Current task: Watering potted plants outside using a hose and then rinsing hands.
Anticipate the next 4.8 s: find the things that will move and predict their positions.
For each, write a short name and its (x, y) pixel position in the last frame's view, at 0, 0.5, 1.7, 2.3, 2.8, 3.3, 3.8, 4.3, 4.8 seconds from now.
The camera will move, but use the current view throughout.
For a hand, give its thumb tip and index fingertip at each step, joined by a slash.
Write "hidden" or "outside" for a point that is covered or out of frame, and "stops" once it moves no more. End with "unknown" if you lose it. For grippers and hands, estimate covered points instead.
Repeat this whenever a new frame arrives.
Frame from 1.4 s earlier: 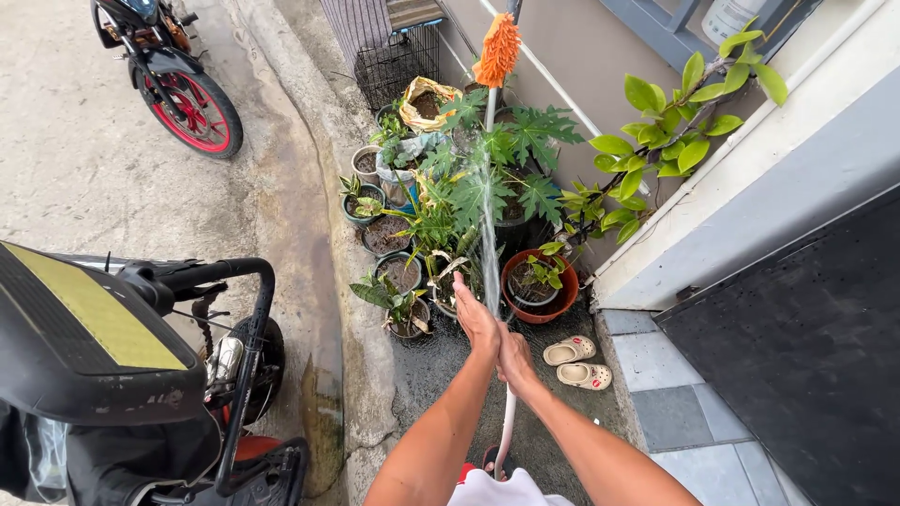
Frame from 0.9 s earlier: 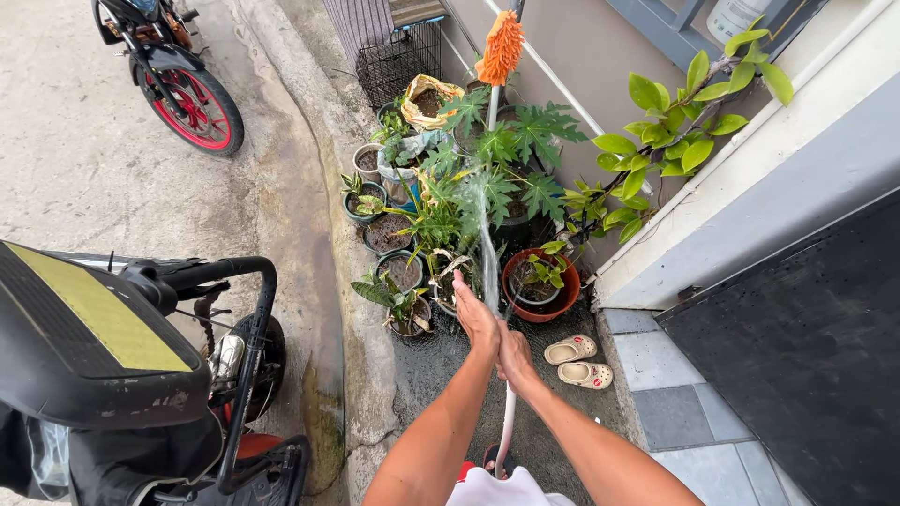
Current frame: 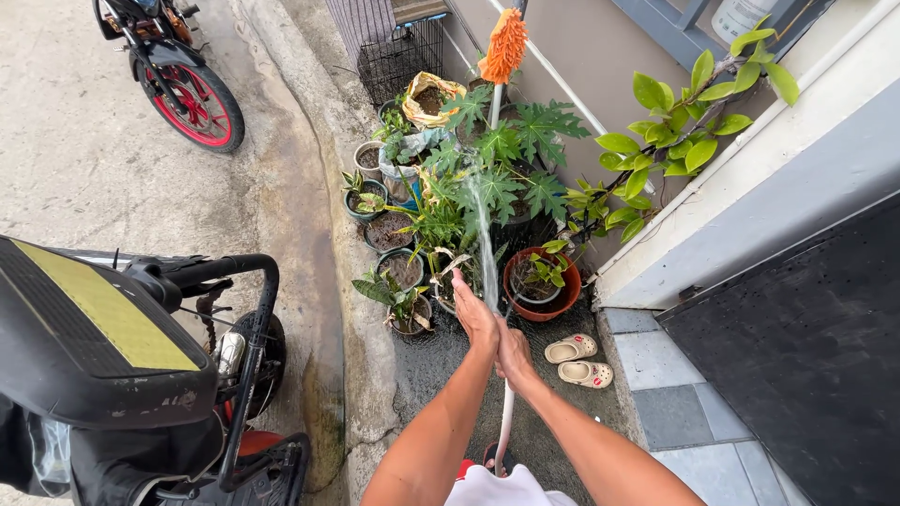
white garden hose: (508, 410) (506, 411) (503, 414) (510, 414) (536, 421) (556, 433) stops
left hand: (454, 280)/(455, 267) (453, 281)/(454, 269) (455, 282)/(457, 271) (469, 281)/(472, 269) (517, 282)/(520, 271) (553, 291)/(552, 281) stops
right hand: (500, 312)/(502, 346) (501, 312)/(501, 347) (502, 313)/(500, 349) (513, 314)/(512, 350) (556, 324)/(545, 355) (587, 338)/(568, 364) stops

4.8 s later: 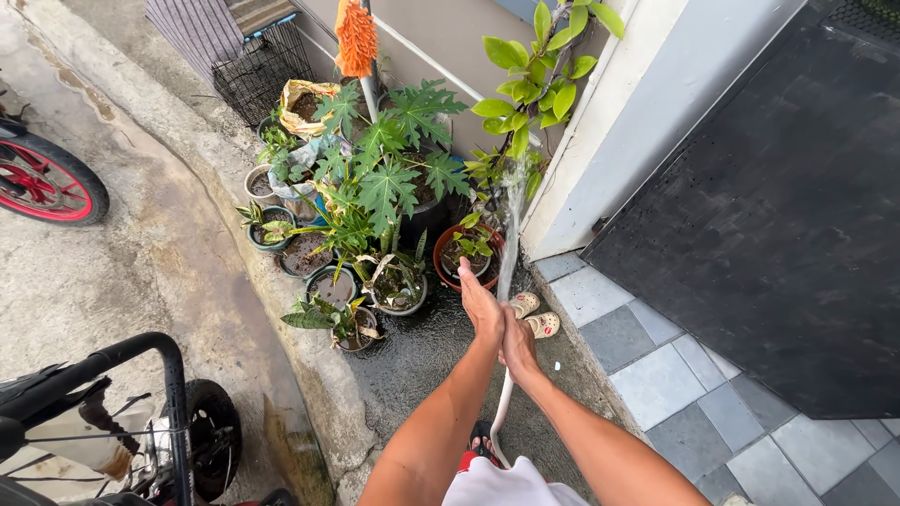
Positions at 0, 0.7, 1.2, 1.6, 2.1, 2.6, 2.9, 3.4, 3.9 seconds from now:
white garden hose: (503, 399) (505, 393) (513, 370) (509, 370) (495, 380) (493, 382) (483, 384) (488, 383) (476, 383)
left hand: (462, 269)/(461, 257) (466, 261)/(466, 248) (461, 233)/(465, 219) (454, 235)/(458, 221) (418, 260)/(423, 247) (411, 266)/(416, 254) (388, 273)/(392, 260) (404, 268)/(409, 255) (374, 274)/(378, 262)
right hand: (508, 301)/(498, 334) (516, 292)/(505, 330) (513, 261)/(509, 301) (507, 263)/(503, 304) (471, 280)/(476, 321) (466, 284)/(473, 324) (444, 287)/(453, 327) (461, 285)/(464, 322) (430, 287)/(441, 324)

